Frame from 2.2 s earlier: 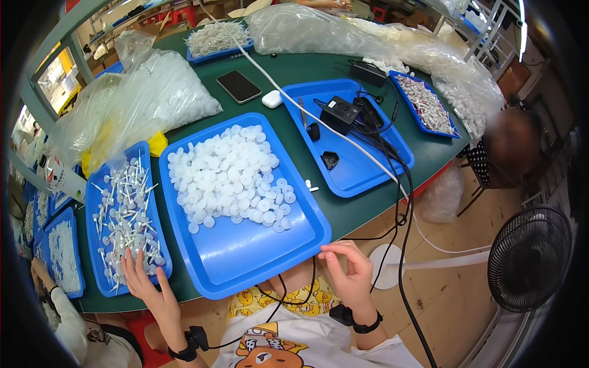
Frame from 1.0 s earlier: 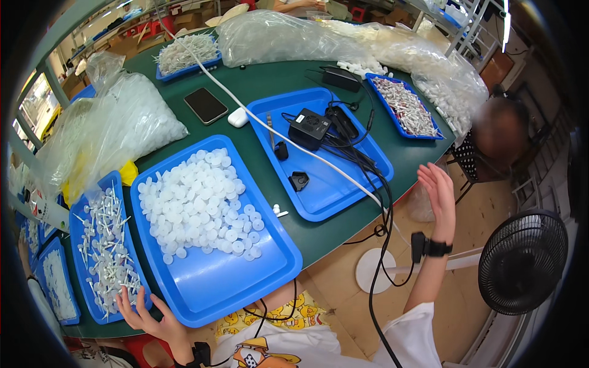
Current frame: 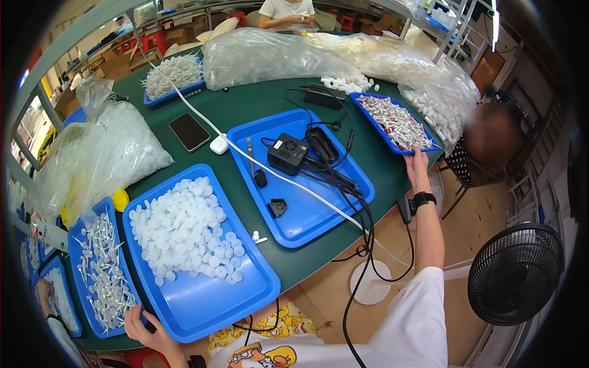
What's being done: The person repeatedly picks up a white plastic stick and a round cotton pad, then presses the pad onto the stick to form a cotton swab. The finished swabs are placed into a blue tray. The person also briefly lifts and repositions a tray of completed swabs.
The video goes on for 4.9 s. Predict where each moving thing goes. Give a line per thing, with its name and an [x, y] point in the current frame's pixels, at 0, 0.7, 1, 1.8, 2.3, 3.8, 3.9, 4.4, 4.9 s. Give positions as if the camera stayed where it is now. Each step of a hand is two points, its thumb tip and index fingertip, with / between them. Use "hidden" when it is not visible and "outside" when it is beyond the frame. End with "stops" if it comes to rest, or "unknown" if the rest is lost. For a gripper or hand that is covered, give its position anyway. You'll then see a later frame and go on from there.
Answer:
blue tray of white sticks with red wires: [395, 122] [393, 109] [282, 139] [153, 262] [157, 251] [157, 196] [158, 192] [167, 191] [161, 185]
left hand: [141, 314]/[136, 307] [149, 312]/[144, 306] [139, 312]/[128, 301] [108, 322]/[116, 294] [104, 313]/[115, 282] [89, 262]/[103, 244] [91, 255]/[104, 239] [110, 248]/[117, 235] [96, 248]/[105, 232]
right hand: [412, 144]/[413, 140] [440, 145]/[436, 139] [385, 157]/[371, 144] [238, 226]/[223, 210] [245, 199]/[228, 196] [233, 155]/[227, 160] [231, 152]/[224, 156] [234, 158]/[225, 160] [248, 145]/[228, 150]

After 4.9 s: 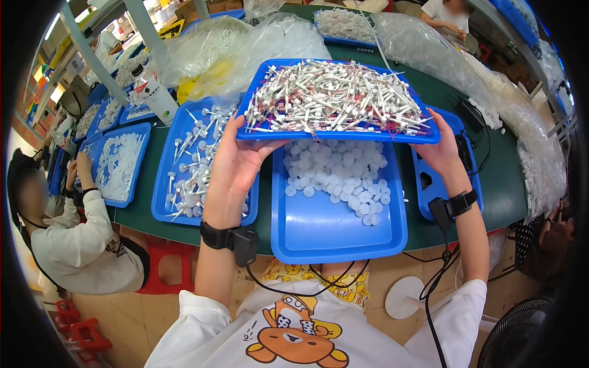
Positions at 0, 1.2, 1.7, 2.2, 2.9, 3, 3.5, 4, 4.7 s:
blue tray of white sticks with red wires: [336, 101] [292, 88] [309, 92] [308, 86] [305, 84] [302, 80] [298, 73] [306, 76] [312, 87]
blue tray of round white pads: [338, 188] [338, 188] [344, 185] [346, 168] [387, 170] [389, 165] [380, 162] [368, 160] [327, 172]
left hand: [242, 115]/[258, 108] [167, 137]/[188, 124] [178, 136]/[198, 124] [179, 129]/[196, 118] [171, 131]/[192, 118] [171, 129]/[191, 117] [165, 125]/[188, 113] [175, 123]/[197, 108] [181, 126]/[203, 114]
right hand: [430, 109]/[412, 105] [365, 92]/[354, 77] [373, 90]/[366, 78] [372, 101]/[361, 95] [449, 125]/[443, 143] [456, 133]/[447, 151] [450, 190]/[431, 193] [409, 197]/[393, 198] [318, 223]/[301, 236]

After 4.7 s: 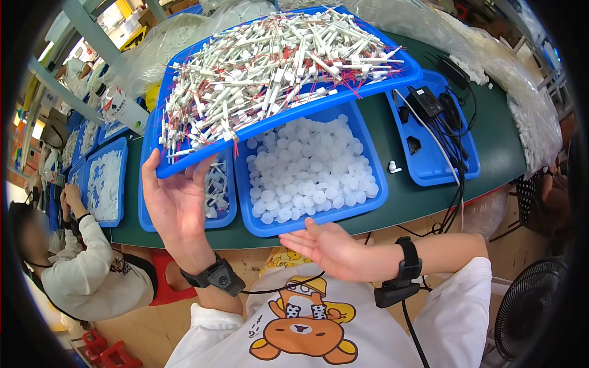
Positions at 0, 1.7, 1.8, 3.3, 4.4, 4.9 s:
blue tray of white sticks with red wires: [279, 80] [325, 92] [323, 93] [313, 99] [308, 98] [308, 98]
blue tray of round white pads: [308, 164] [309, 163] [309, 163] [321, 180] stops
white plastic stick with red wires: hidden hidden hidden hidden [465, 207] [428, 227]
left hand: [153, 153]/[172, 132] [250, 177]/[242, 153] [277, 205]/[270, 178] [343, 254]/[357, 238] [297, 221]/[294, 205] [290, 224]/[288, 211]
right hand: [307, 216]/[294, 228] [419, 110]/[409, 93] [421, 110]/[411, 93] [404, 123]/[402, 108] [451, 211]/[455, 206] [406, 314]/[407, 315]

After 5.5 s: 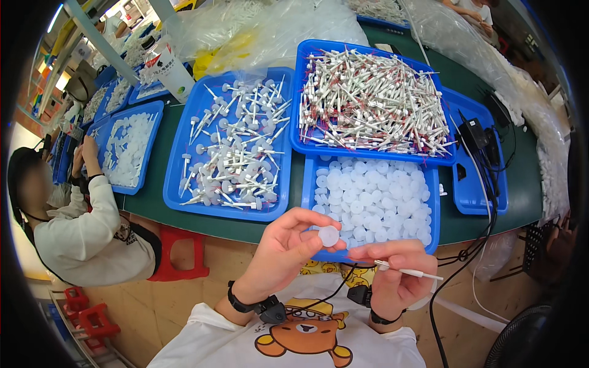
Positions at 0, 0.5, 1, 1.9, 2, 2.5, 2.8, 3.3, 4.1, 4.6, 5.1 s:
white plastic stick with red wires: [409, 271] [397, 261] [381, 260] [369, 248] [369, 249] hidden hidden hidden hidden hidden hidden
round translucent white pad: [329, 236] [337, 242] [341, 242] [342, 248] [343, 251] hidden hidden hidden hidden hidden hidden
white plastic stick with red wires: hidden hidden hidden hidden hidden hidden hidden hidden [391, 232] [373, 235] [374, 248]
round translucent white pad: hidden hidden hidden hidden hidden hidden hidden hidden hidden [341, 218] [346, 233]
left hand: [316, 241]/[324, 221] [326, 247]/[333, 228] [333, 249]/[340, 228] [340, 257]/[342, 239] [342, 258]/[344, 240] [231, 182]/[224, 162] [320, 214]/[325, 198] [333, 213]/[332, 203] [330, 213]/[330, 203] [341, 231]/[345, 210] [348, 248]/[349, 222]
right hand: [385, 268]/[389, 258] [373, 255]/[379, 246] [354, 251]/[360, 241] [347, 254]/[347, 241] [345, 256]/[347, 241] [391, 229]/[398, 205] [386, 149]/[386, 142] [371, 130]/[373, 122] [392, 248]/[394, 226] [380, 248]/[375, 229] [383, 255]/[371, 239]

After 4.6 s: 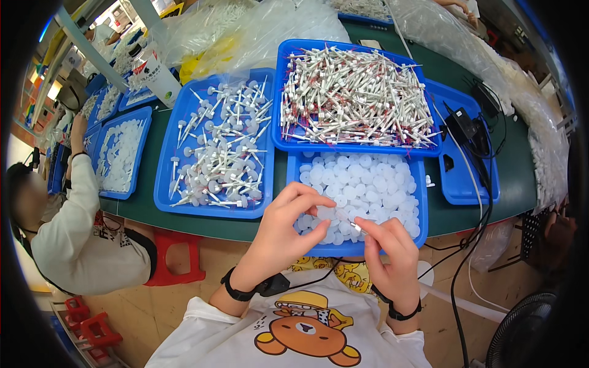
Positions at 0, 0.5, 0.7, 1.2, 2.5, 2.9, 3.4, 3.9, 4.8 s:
white plastic stick with red wires: [358, 228] [359, 241] [361, 239] [355, 228] [299, 195] hidden hidden hidden hidden
round translucent white pad: [326, 213] [330, 227] [332, 229] [341, 228] [280, 196] hidden hidden hidden hidden
white plastic stick with red wires: hidden hidden hidden hidden hidden hidden hidden [406, 211] [395, 250]
round translucent white pad: hidden hidden hidden hidden hidden hidden hidden [324, 208] [339, 227]
left hand: [326, 225]/[329, 204] [332, 241]/[332, 215] [332, 241]/[336, 217] [340, 242]/[345, 216] [286, 208]/[278, 183] [297, 204]/[299, 184] [319, 209]/[320, 201] [315, 212]/[319, 196] [328, 231]/[336, 214]
right hand: [367, 241]/[359, 222] [370, 248]/[355, 232] [372, 248]/[356, 231] [365, 252]/[358, 230] [352, 236]/[351, 216] [376, 166]/[377, 157] [365, 118]/[362, 112] [393, 214]/[407, 196] [377, 252]/[393, 238]

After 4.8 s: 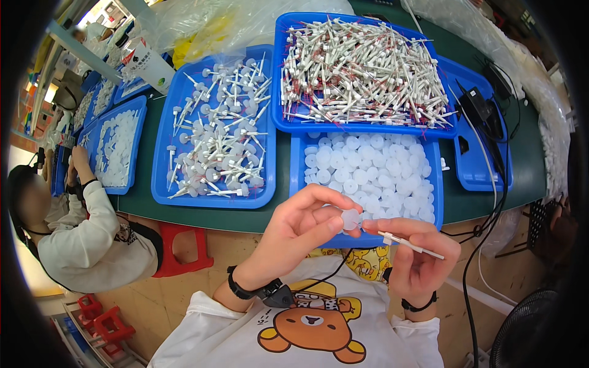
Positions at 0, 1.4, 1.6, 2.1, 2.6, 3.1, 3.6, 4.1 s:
white plastic stick with red wires: [411, 246] [385, 239] [377, 235] [365, 238] [358, 242] hidden hidden hidden
round translucent white pad: [350, 219] [357, 224] [358, 225] [352, 232] [352, 241] hidden hidden hidden
left hand: [338, 224]/[346, 204] [346, 237]/[359, 203] [349, 238]/[363, 207] [349, 242]/[359, 216] [349, 253]/[355, 231] [220, 180]/[205, 163] [321, 203]/[321, 196] [318, 203]/[322, 193]
right hand: [391, 246]/[410, 234] [378, 241]/[383, 227] [379, 242]/[385, 224] [366, 242]/[372, 228] [361, 240]/[352, 239] [408, 189]/[406, 171] [357, 108]/[353, 100] [396, 107]/[392, 90]

